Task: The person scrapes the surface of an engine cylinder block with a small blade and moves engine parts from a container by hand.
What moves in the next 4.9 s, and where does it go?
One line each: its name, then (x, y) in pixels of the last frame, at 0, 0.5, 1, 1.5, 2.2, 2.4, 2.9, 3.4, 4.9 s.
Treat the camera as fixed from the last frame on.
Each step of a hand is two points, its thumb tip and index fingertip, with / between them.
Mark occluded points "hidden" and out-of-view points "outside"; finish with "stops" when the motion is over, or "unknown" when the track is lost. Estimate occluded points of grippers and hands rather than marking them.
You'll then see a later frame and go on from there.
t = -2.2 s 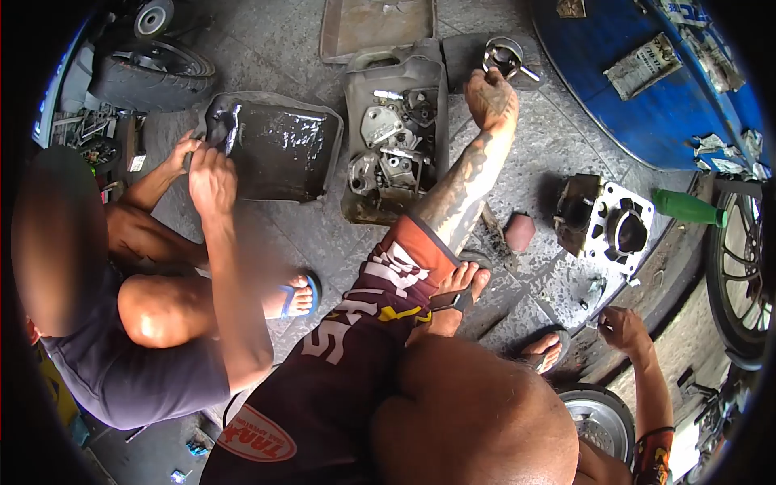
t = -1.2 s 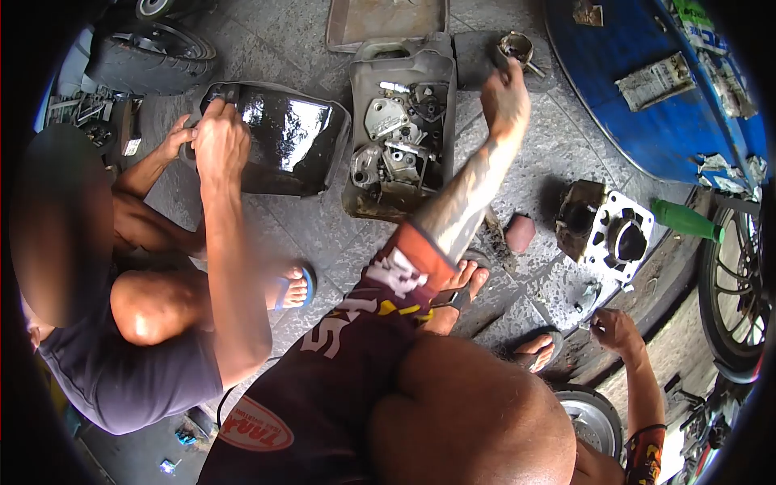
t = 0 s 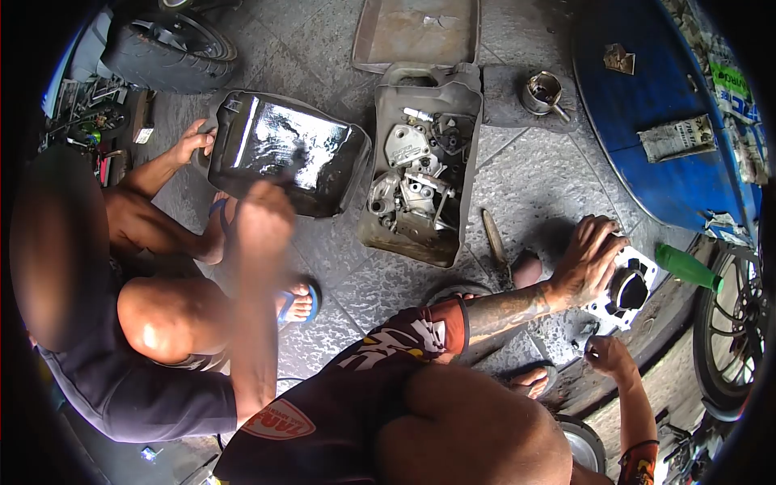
small metal scraper blade: (590, 347) (592, 348) (593, 346) (594, 345) (594, 345) (593, 345) (593, 345) (601, 343) (622, 324)
right hand: (588, 355)/(590, 350) (591, 351)/(593, 347) (591, 351)/(594, 347) (592, 351)/(594, 347) (591, 352)/(596, 347) (591, 352)/(595, 347) (592, 352)/(597, 349) (598, 358)/(602, 355) (619, 330)/(610, 337)

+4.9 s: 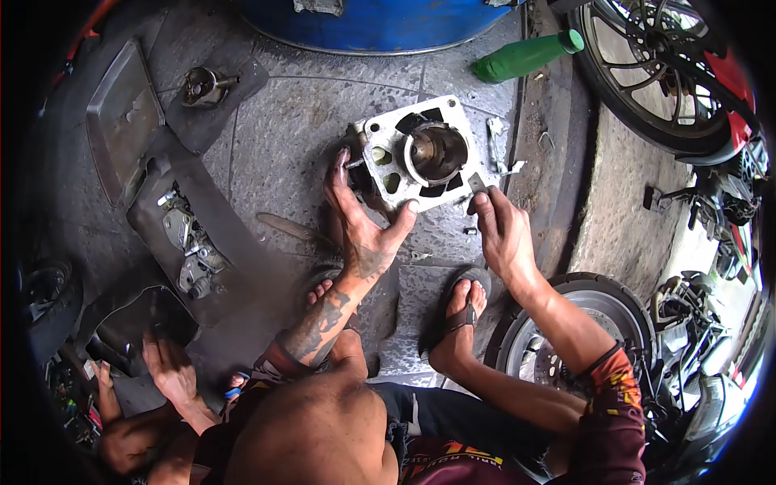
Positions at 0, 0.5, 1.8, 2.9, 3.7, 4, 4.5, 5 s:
small metal scraper blade: (478, 186) (476, 190) (459, 201) (463, 201) (455, 205) (460, 208) (460, 205) (454, 202)
right hand: (477, 197)/(478, 209) (474, 200)/(472, 217) (462, 210)/(460, 224) (464, 209)/(455, 228) (460, 212)/(452, 230) (458, 210)/(450, 233) (463, 212)/(458, 231) (452, 210)/(447, 232)

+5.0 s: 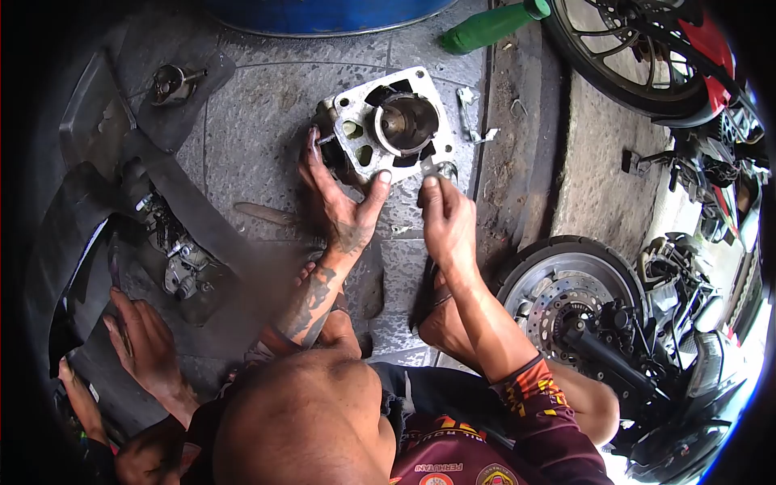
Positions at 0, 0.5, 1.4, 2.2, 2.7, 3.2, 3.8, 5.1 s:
small metal scraper blade: (429, 171) (432, 168) (431, 165) (431, 173) (386, 195) (480, 144) (468, 143) (404, 183)
left hand: (390, 175)/(313, 132) (391, 175)/(314, 132) (391, 176)/(314, 133) (389, 176)/(315, 133) (342, 170)/(315, 136) (325, 172)/(299, 144) (325, 174)/(309, 150) (356, 152)/(315, 135)
right hand: (428, 178)/(425, 201) (430, 181)/(433, 197) (427, 185)/(436, 203) (423, 187)/(426, 206) (392, 206)/(398, 216) (479, 157)/(469, 165) (470, 149)/(459, 152) (413, 194)/(418, 198)

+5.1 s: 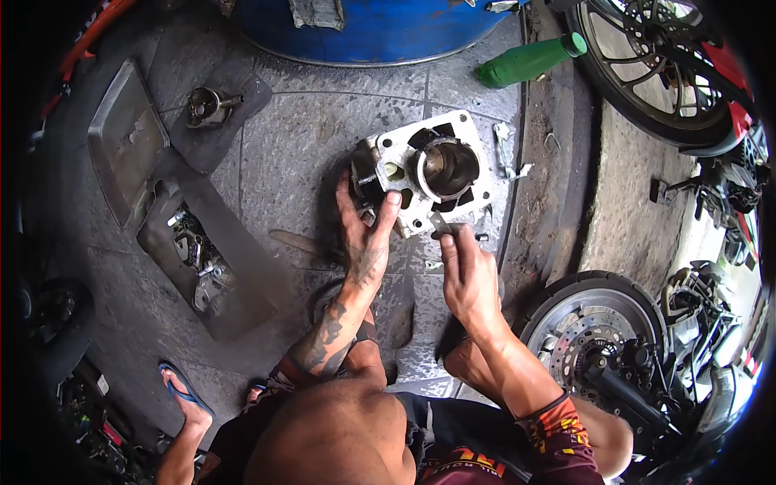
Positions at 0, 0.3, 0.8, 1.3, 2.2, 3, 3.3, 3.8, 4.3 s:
right hand: (449, 236)/(453, 240) (443, 232)/(453, 239) (441, 228)/(449, 245) (444, 225)/(450, 244) (442, 229)/(454, 240) (456, 221)/(471, 228) (449, 231)/(462, 239) stops

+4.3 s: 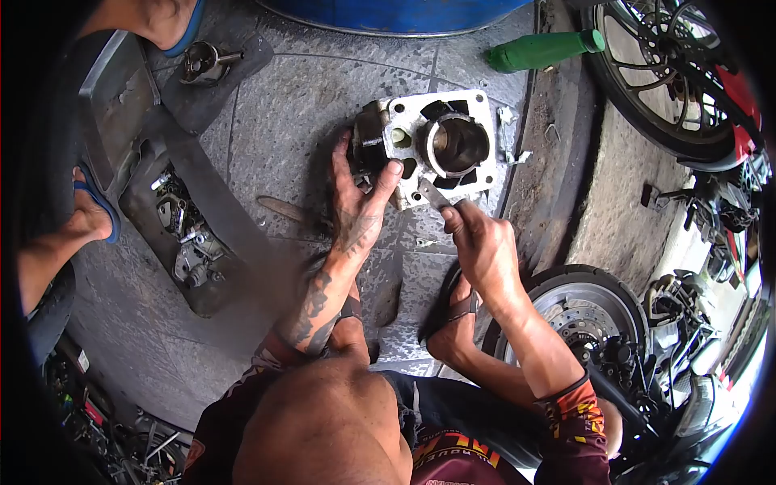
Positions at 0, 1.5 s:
right hand: (447, 207)/(460, 221) (456, 201)/(473, 206)

